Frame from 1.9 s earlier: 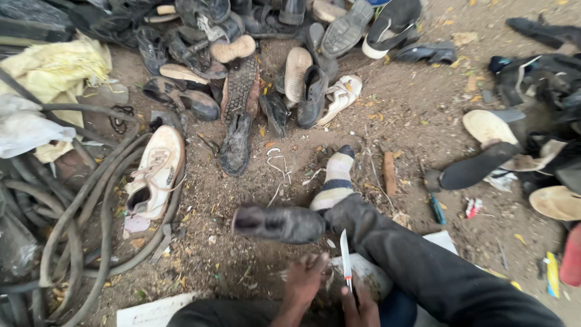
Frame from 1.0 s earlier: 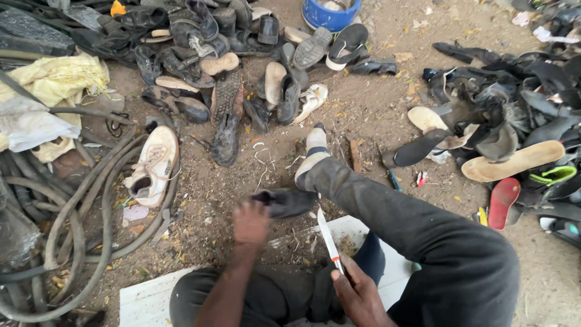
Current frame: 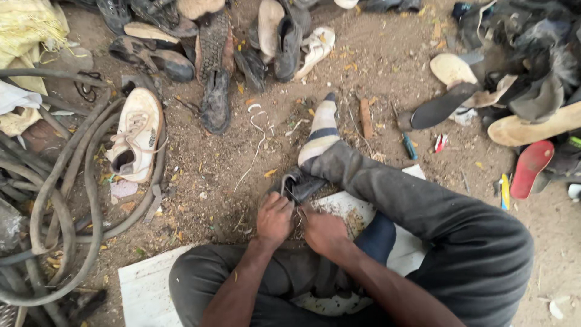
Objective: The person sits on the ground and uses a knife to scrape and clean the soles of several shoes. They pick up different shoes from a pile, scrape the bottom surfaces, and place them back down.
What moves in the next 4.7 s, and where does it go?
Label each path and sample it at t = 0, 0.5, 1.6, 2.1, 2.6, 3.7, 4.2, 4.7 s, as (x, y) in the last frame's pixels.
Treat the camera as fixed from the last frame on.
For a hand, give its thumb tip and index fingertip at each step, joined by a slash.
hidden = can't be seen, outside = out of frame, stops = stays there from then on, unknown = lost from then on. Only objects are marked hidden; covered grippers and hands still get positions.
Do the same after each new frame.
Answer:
knife with a red handle: (300, 211) (302, 222) (308, 252) (304, 231) (335, 220) (326, 234) (322, 216) (309, 206)
dark gray lace-up shoe: (301, 186) (296, 189) (307, 199) (312, 195) (320, 192) (327, 191) (271, 203) (273, 200)
left hand: (291, 209)/(290, 204) (286, 202)/(283, 201) (295, 214)/(297, 209) (295, 219)/(299, 215) (334, 221)/(327, 222) (332, 207)/(326, 207) (308, 208)/(302, 210) (297, 183)/(291, 189)
right hand: (312, 231)/(311, 212) (306, 237)/(306, 221) (307, 254)/(309, 244) (303, 250)/(302, 251) (327, 243)/(331, 248) (322, 243)/(323, 242) (327, 230)/(329, 230) (310, 221)/(314, 211)

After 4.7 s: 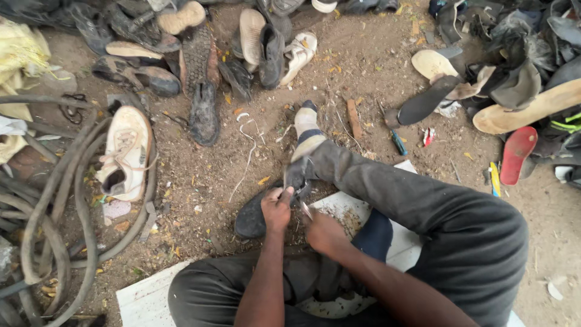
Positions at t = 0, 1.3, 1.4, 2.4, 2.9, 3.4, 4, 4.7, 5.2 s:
knife with a red handle: (305, 210) (303, 242) (302, 239) (317, 245) (312, 253) (290, 186) (289, 241) (311, 230) (300, 239)
dark gray lace-up shoe: (268, 207) (279, 198) (279, 196) (304, 209) (291, 215) (296, 220) (294, 221) (295, 216) (292, 215)
left hand: (290, 188)/(285, 194) (297, 211)/(277, 205) (298, 212)/(282, 222) (289, 203)/(296, 195) (259, 210)/(240, 191) (285, 191)/(278, 193) (256, 204)/(245, 203) (275, 196)/(253, 186) (226, 178)/(207, 175)
right hand: (307, 224)/(310, 215) (308, 253)/(312, 246) (305, 249)/(310, 240) (311, 269)/(318, 269) (327, 256)/(318, 252) (298, 204)/(297, 200) (295, 254)/(292, 241) (318, 241)/(314, 230) (309, 251)/(305, 240)

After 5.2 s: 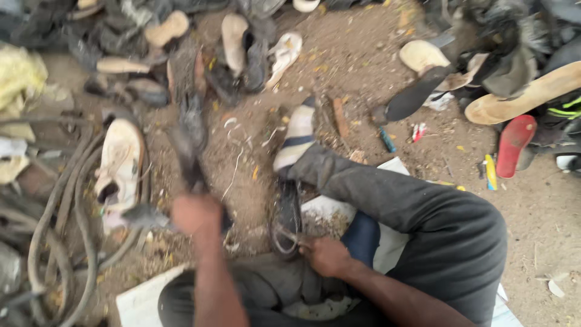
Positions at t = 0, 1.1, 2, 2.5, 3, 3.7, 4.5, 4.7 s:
knife with a red handle: (295, 240) (309, 206) (317, 236) (310, 204) (310, 218) (296, 219) (295, 231) (293, 230)
dusty black leather shoe: (192, 123) (192, 123) (256, 191) (274, 193) (280, 191) (281, 195) stops
left hand: (215, 184)/(197, 182) (159, 279)/(154, 282) (267, 195)/(231, 204) (270, 214)/(256, 193) (276, 208)/(271, 203) (280, 219)/(277, 213) (276, 216)/(271, 213) (276, 216)/(271, 212)
right hand: (304, 252)/(301, 241) (314, 228)/(310, 213) (313, 236)/(317, 223) (314, 228)/(315, 213) (316, 233)/(317, 213) (301, 230)/(298, 211) (311, 250)/(307, 228) (311, 250)/(308, 230)

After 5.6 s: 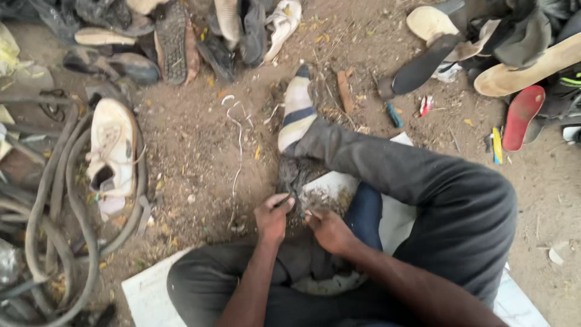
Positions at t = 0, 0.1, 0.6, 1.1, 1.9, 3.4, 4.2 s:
knife with a red handle: (307, 213) (291, 189) (317, 235) (329, 210) (330, 228) (314, 183) (294, 222)
dusty black leather shoe: (294, 179) (297, 176) (300, 181) (310, 180) (310, 177) (263, 177) (262, 177)
left hand: (291, 201)/(287, 196) (290, 201)/(286, 197) (299, 202)/(298, 195) (307, 197)/(311, 193) (331, 195)/(329, 194) (304, 179)/(297, 175) (282, 166)/(281, 167)
right hand: (307, 215)/(307, 214) (303, 215)/(302, 209) (316, 237)/(317, 224) (326, 231)/(327, 223) (326, 230)/(328, 219) (321, 191)/(318, 186) (297, 233)/(297, 230)

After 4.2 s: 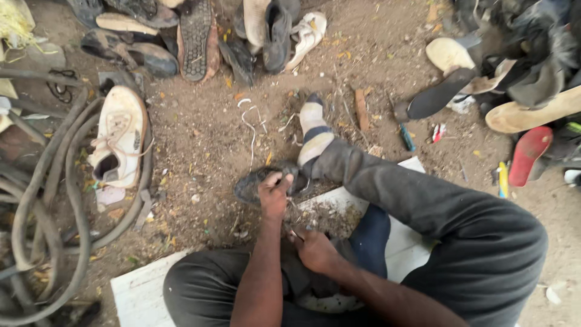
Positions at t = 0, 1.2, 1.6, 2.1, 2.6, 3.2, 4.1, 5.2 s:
knife with a red handle: (295, 233) (297, 205) (293, 213) (287, 216) (289, 227) (311, 243) (313, 211) (317, 239)
dusty black leather shoe: (268, 184) (273, 186) (268, 186) (262, 187) (263, 188) (280, 182) (288, 187) (287, 194)
left hand: (290, 175)/(288, 176) (283, 182)/(278, 185) (276, 184)/(272, 179) (266, 178)/(261, 177) (260, 179)/(254, 182) (296, 198)/(264, 173) (290, 183)/(274, 180) (267, 190)/(267, 193)
right hand: (298, 245)/(297, 241) (299, 213)/(298, 206) (293, 221)/(292, 208) (296, 236)/(295, 233) (294, 243)/(296, 237) (319, 259)/(320, 252) (317, 221)/(314, 212) (315, 252)/(317, 238)

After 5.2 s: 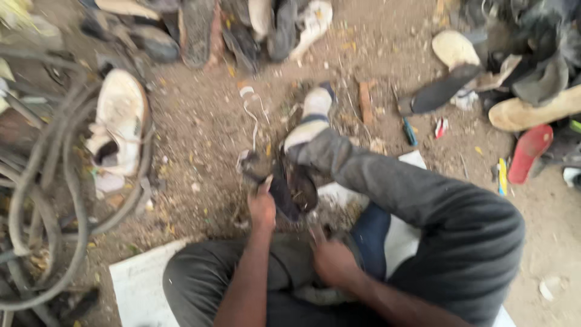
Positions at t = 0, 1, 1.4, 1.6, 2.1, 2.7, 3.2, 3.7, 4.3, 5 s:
knife with a red handle: (315, 232) (302, 213) (296, 204) (318, 229) (306, 192) (295, 208) (296, 208) (313, 193) (298, 226) (306, 185)
dusty black leather shoe: (287, 186) (285, 190) (289, 195) (298, 179) (298, 179) (298, 179) (287, 186) hidden hidden hidden
small black shoe: (241, 48) (241, 48) (241, 48) (241, 48) (241, 48) (241, 48) (241, 48) (241, 48) (241, 51) (252, 172)
left hand: (266, 181)/(266, 185) (280, 176)/(268, 171) (264, 193)/(257, 192) (250, 208)/(243, 209) (280, 167)/(253, 152) (269, 149)/(252, 150) (273, 165)/(256, 171) (68, 292)/(55, 289) (257, 72)/(246, 81) (237, 183)/(229, 165)
right hand: (313, 245)/(315, 230) (299, 193)/(295, 179) (307, 220)/(297, 203) (332, 240)/(316, 219) (312, 204)/(308, 190) (305, 226)/(304, 216) (308, 226)/(304, 220) (325, 216)/(324, 199) (316, 240)/(314, 223) (313, 208)/(312, 191)

